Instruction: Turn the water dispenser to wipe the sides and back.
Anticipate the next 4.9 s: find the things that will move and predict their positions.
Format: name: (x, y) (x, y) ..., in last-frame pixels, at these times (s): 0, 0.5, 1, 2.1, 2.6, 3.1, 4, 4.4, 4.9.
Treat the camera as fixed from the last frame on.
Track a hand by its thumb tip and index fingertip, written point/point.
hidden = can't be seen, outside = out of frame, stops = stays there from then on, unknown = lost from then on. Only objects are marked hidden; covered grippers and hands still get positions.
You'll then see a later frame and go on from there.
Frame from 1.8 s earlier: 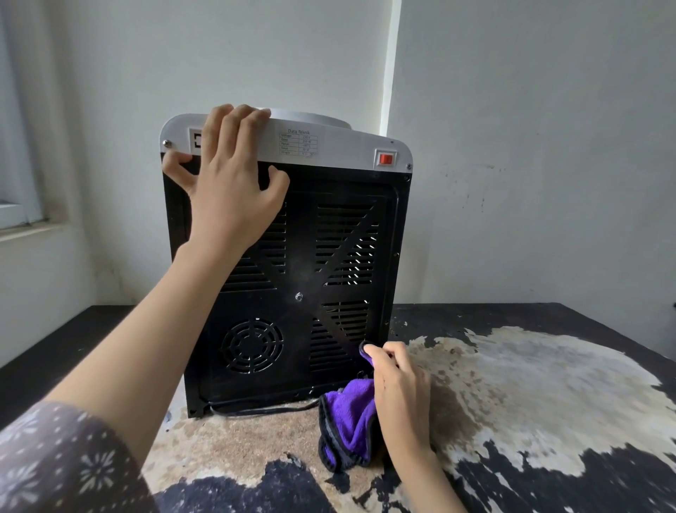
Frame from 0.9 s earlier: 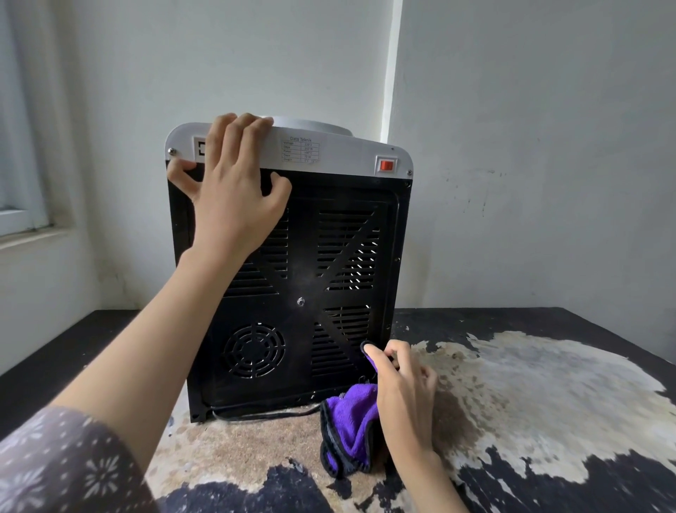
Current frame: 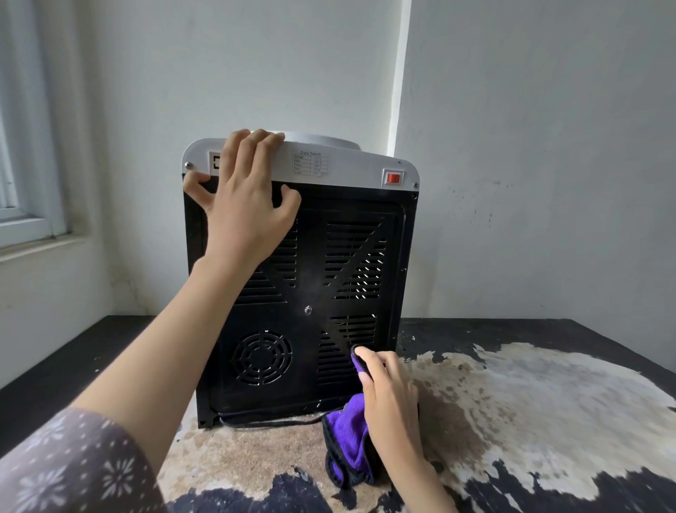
purple and gray cleaning cloth: (352, 435) (354, 434) (361, 430) (362, 432) (350, 444) (387, 412) (384, 418) (377, 428) (379, 429)
left hand: (285, 187)/(278, 137) (284, 187)/(278, 137) (278, 193)/(277, 136) (241, 406)/(236, 344) (233, 415)/(235, 345) (230, 419)/(232, 350) (229, 420)/(235, 351) (232, 421)/(237, 351) (263, 398)/(235, 331)
right hand: (367, 378)/(358, 353) (372, 377)/(364, 347) (404, 367)/(413, 339) (397, 390)/(368, 385) (342, 401)/(306, 397) (423, 383)/(410, 373) (403, 339)/(394, 321) (392, 394)/(366, 377) (383, 375)/(397, 346)

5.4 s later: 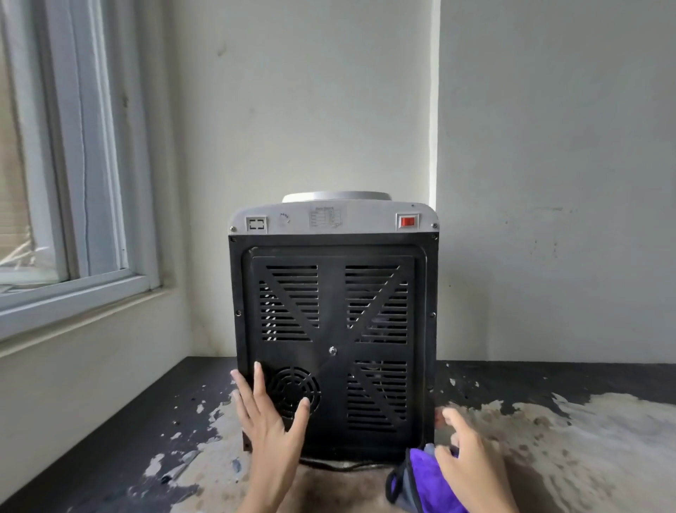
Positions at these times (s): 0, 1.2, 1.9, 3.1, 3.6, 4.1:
purple and gray cleaning cloth: (424, 481) (348, 311) (294, 311) (303, 410) (436, 415) (411, 405)
left hand: (306, 405)/(259, 363) (231, 312)/(231, 299) (222, 294)/(249, 294) (189, 310)/(233, 304) (237, 320)/(264, 325) (319, 388)/(304, 342)
right hand: (441, 444)/(433, 410) (325, 319)/(336, 282) (251, 317)/(247, 288) (271, 450)/(270, 444) (404, 444)/(373, 417) (380, 425)/(357, 385)

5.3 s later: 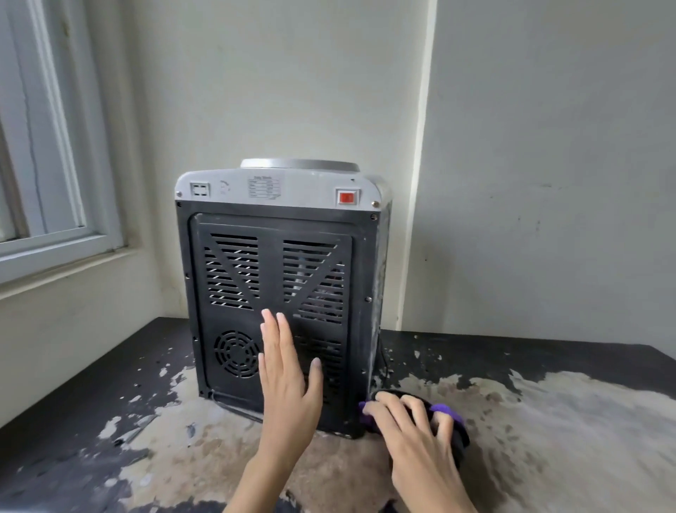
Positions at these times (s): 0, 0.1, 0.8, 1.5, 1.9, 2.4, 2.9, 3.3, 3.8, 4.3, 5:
black and white water dispenser: (283, 297) (283, 297) (283, 297) (283, 297) (283, 297) (286, 285) (279, 278) (260, 269) (276, 296) (263, 313) (260, 322)
purple and gray cleaning cloth: (423, 418) (437, 427) (390, 325) (418, 416) (399, 409) (399, 409) (399, 409) (399, 409) (399, 409) (399, 409) (407, 436)
left hand: (315, 353)/(280, 312) (343, 354)/(303, 307) (312, 340)/(306, 303) (391, 347)/(324, 295) (377, 363)/(317, 300) (331, 356)/(284, 291) (314, 352)/(269, 282) (293, 343)/(233, 279) (245, 374)/(223, 286) (168, 326)/(212, 313) (161, 344)/(192, 327)
right hand: (415, 483)/(372, 420) (411, 485)/(385, 424) (361, 351)/(349, 324) (411, 414)/(402, 403) (399, 314)/(396, 304) (385, 294)/(378, 290) (382, 281)/(359, 282) (366, 257)/(346, 261) (376, 302)/(367, 302) (365, 344)/(363, 337) (398, 423)/(415, 394)

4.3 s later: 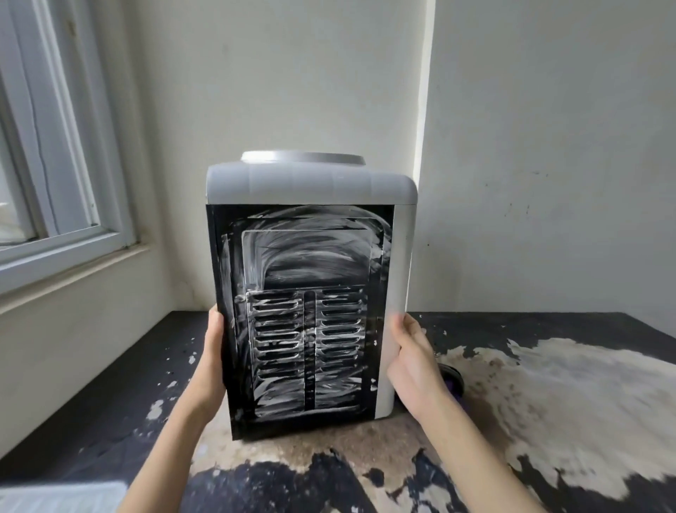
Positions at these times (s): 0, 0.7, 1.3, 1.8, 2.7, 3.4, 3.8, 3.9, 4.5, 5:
purple and gray cleaning cloth: (450, 383) (428, 399) (377, 364) (314, 339) (246, 319) (263, 314) (246, 327) (255, 343) (242, 343) (281, 404)
left hand: (224, 312)/(250, 301) (214, 329)/(231, 315) (207, 332)/(210, 308) (211, 174)/(242, 161) (194, 176)/(248, 166) (183, 175)/(240, 168) (188, 174)/(246, 167) (191, 172)/(249, 167) (189, 175)/(244, 170) (188, 178)/(243, 172)
right hand: (391, 321)/(387, 315) (418, 390)/(430, 364) (414, 270)/(395, 279) (328, 268)/(351, 231) (224, 273)/(242, 229) (212, 269)/(281, 221) (206, 300)/(240, 237) (221, 326)/(239, 258) (258, 267)/(226, 232) (273, 377)/(253, 374)

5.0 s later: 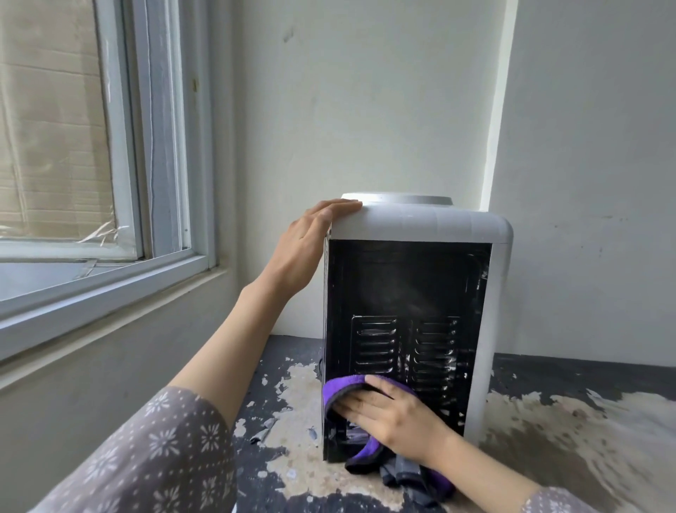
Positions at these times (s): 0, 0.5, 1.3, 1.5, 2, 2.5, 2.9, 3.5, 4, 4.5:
purple and gray cleaning cloth: (380, 432) (379, 406) (376, 393) (377, 405) (385, 450) (384, 441) (386, 457) (398, 466) (443, 421) (479, 292)
left hand: (325, 212)/(362, 208) (331, 213)/(360, 207) (320, 258)/(336, 239) (317, 264)/(335, 242) (313, 285)/(325, 264) (303, 345)/(323, 329) (311, 413)/(331, 401) (376, 463)/(376, 462) (393, 381)/(395, 377) (419, 248)/(421, 210)
right hand: (365, 404)/(341, 399) (378, 364)/(353, 340) (380, 337)/(345, 310) (363, 364)/(335, 343) (369, 497)/(339, 496) (362, 459)/(352, 467) (385, 488)/(352, 482) (421, 493)/(426, 462) (498, 363)/(482, 381) (477, 274)/(496, 252)

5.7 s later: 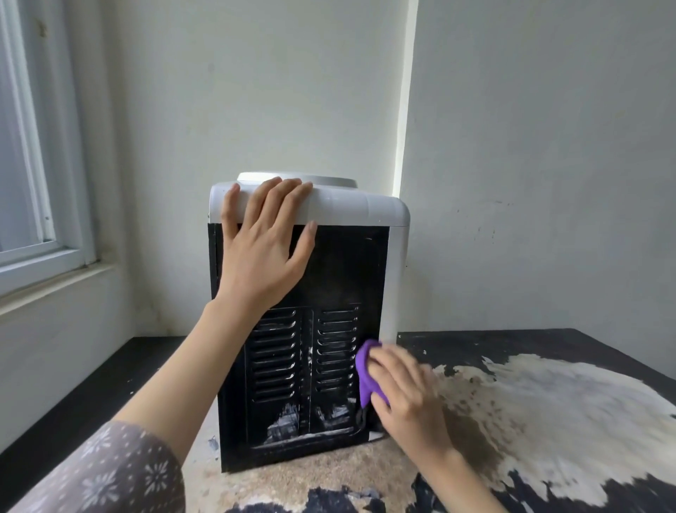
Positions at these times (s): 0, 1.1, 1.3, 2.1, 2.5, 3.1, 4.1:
purple and gray cleaning cloth: (373, 372) (368, 414) (369, 326) (320, 325) (281, 347) (287, 278) (273, 412)
left hand: (309, 220)/(302, 183) (300, 239)/(297, 188) (268, 257)/(278, 214) (213, 268)/(226, 226) (208, 285)/(210, 230) (180, 308)/(197, 275) (179, 400)/(201, 367)
right hand: (374, 382)/(368, 357) (380, 411)/(362, 387) (356, 332)/(382, 298) (310, 348)/(324, 306) (250, 371)/(236, 328) (265, 310)/(246, 268) (247, 444)/(223, 442)

